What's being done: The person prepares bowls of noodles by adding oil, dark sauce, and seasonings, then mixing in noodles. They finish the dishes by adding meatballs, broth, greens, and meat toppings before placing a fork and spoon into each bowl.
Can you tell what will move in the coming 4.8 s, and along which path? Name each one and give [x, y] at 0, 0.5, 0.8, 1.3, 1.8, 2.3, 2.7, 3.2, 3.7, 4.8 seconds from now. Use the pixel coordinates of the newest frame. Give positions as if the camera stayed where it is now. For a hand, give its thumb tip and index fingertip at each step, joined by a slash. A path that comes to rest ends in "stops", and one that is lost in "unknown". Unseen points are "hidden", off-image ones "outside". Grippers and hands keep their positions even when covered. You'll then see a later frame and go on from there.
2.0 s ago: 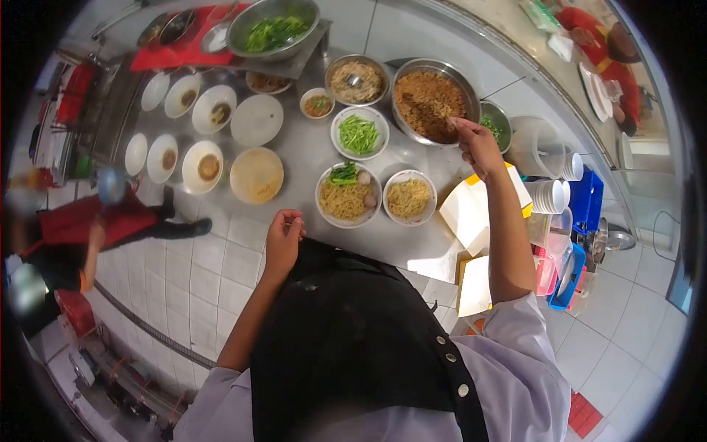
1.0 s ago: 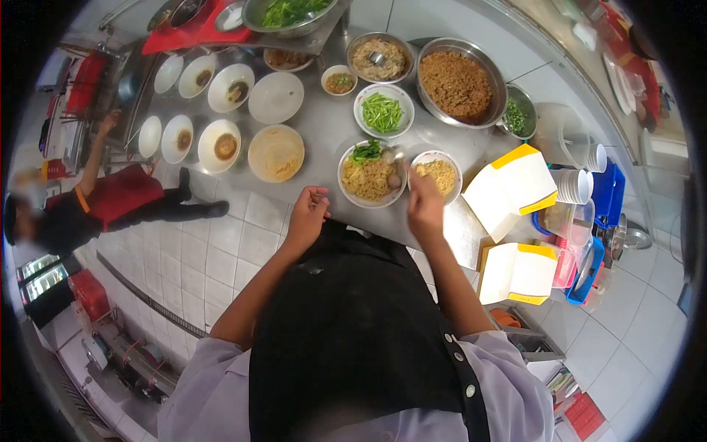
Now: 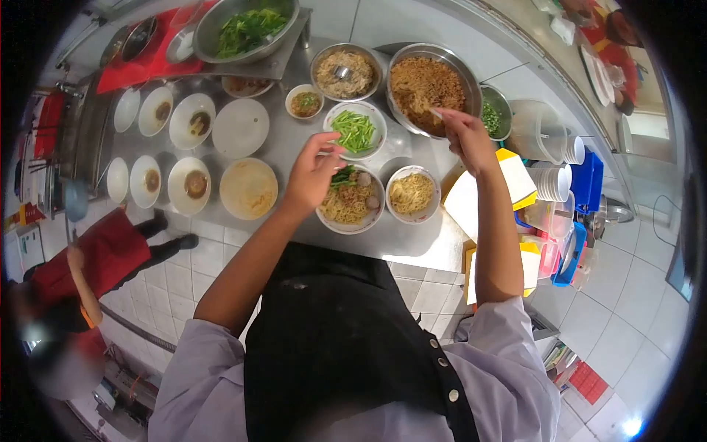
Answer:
metal meat serving spoon: [429, 109] [357, 198] [358, 201] [402, 158] [419, 99] [438, 113] [418, 192] [421, 193] [420, 100] [420, 100]
left hand: [338, 156]/[338, 136] [302, 205]/[301, 194] [304, 187]/[304, 175] [326, 150]/[329, 140] [414, 138]/[398, 114] [379, 150]/[372, 130] [345, 190]/[344, 169] [350, 203]/[351, 184] [447, 178]/[448, 172] [476, 161]/[471, 148]
right hand: [444, 119]/[431, 115] [370, 219]/[366, 204] [369, 223]/[363, 208] [416, 181]/[410, 161] [426, 105]/[420, 102] [470, 133]/[456, 121] [428, 224]/[428, 204] [432, 227]/[434, 208] [491, 117]/[491, 118] [502, 117]/[497, 118]

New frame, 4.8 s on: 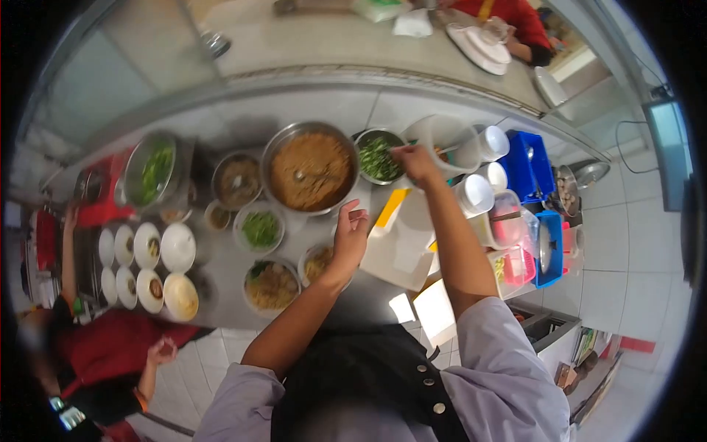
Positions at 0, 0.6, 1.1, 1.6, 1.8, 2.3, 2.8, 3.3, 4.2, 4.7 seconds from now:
small metal scallion spoon: [395, 151] [275, 281] [393, 145] [371, 190] [362, 210] [337, 262] [369, 205] [396, 155] stops
small metal fried-shallot spoon: [447, 149] [447, 149] [447, 149] [447, 149] [447, 149] [447, 149] [447, 149] [444, 150] [436, 152] [286, 271]
left hand: [363, 218]/[359, 205] [220, 317]/[217, 310] [343, 254]/[348, 245] [367, 205]/[359, 191] [345, 255]/[345, 241] [269, 329]/[276, 324] [369, 265]/[373, 260] [436, 156]/[422, 152] [370, 247]/[369, 242] [277, 348]/[279, 350]
right hand: [393, 155]/[391, 157] [293, 297]/[281, 285] [405, 158]/[397, 151] [379, 170]/[380, 170] [389, 166]/[384, 159] [355, 281]/[346, 264] [406, 165]/[401, 159] [445, 153]/[446, 154] [448, 159]/[441, 163] [302, 290]/[287, 277]

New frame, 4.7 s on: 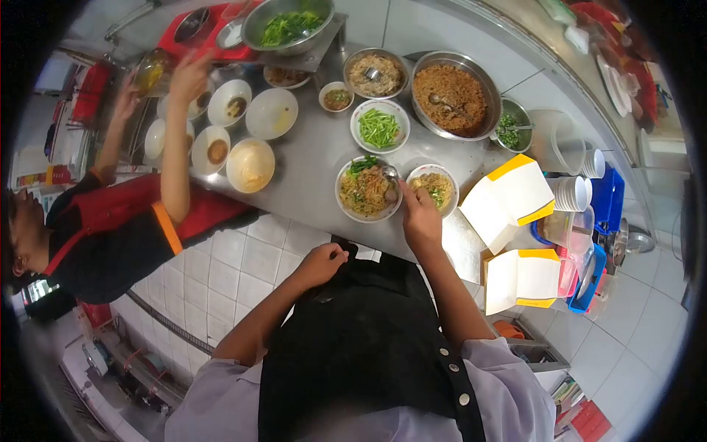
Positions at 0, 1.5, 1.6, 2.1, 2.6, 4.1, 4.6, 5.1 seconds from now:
small metal fried-shallot spoon: [394, 178] [573, 149] [544, 165] [543, 168] [550, 149] hidden hidden hidden
left hand: [347, 255]/[344, 259] [494, 155]/[494, 144] [439, 166]/[439, 157] [339, 204]/[330, 190] [343, 217]/[338, 221] [549, 286]/[549, 294] [543, 297]/[536, 309] [539, 293]/[535, 305]
right hand: [414, 201]/[406, 181] [594, 168]/[582, 157] [569, 185]/[559, 171] [545, 202]/[553, 182] [620, 199]/[617, 204] [579, 217]/[580, 217] [576, 210]/[586, 202] [583, 225]/[582, 227]

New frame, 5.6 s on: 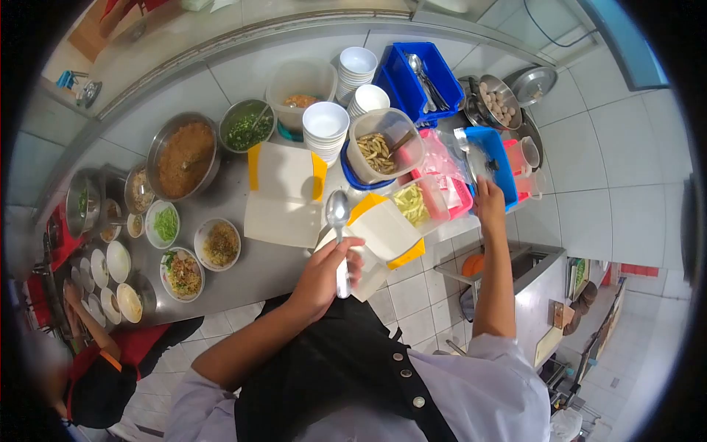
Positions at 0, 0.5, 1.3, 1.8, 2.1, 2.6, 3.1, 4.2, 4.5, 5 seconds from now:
bunch of metal cutlery: [339, 235] [267, 270] [191, 300] [200, 316] [211, 315] [217, 328] [213, 329] [195, 315] [202, 321] [204, 306]
metal fork: [468, 158] [274, 249] [203, 291] hidden hidden hidden hidden hidden hidden hidden
metal tablespoon: hidden hidden hidden [206, 290] [241, 249] [241, 249] [242, 249] [231, 264] stops
left hand: [344, 243]/[360, 249] [272, 278]/[285, 268] [196, 311]/[198, 296] [207, 311]/[218, 306] [217, 312]/[228, 308] [219, 328]/[232, 325] [216, 332]/[228, 329] [201, 324]/[211, 309] [189, 317]/[193, 306] [178, 307]/[190, 293]
right hand: [474, 177]/[473, 190] [287, 283]/[294, 281] [216, 308]/[214, 311] [210, 307]/[213, 305] [238, 268]/[242, 274] [247, 246]/[250, 242] [244, 260]/[253, 258] [200, 328]/[203, 326] [220, 336]/[212, 321] [223, 319]/[223, 312]

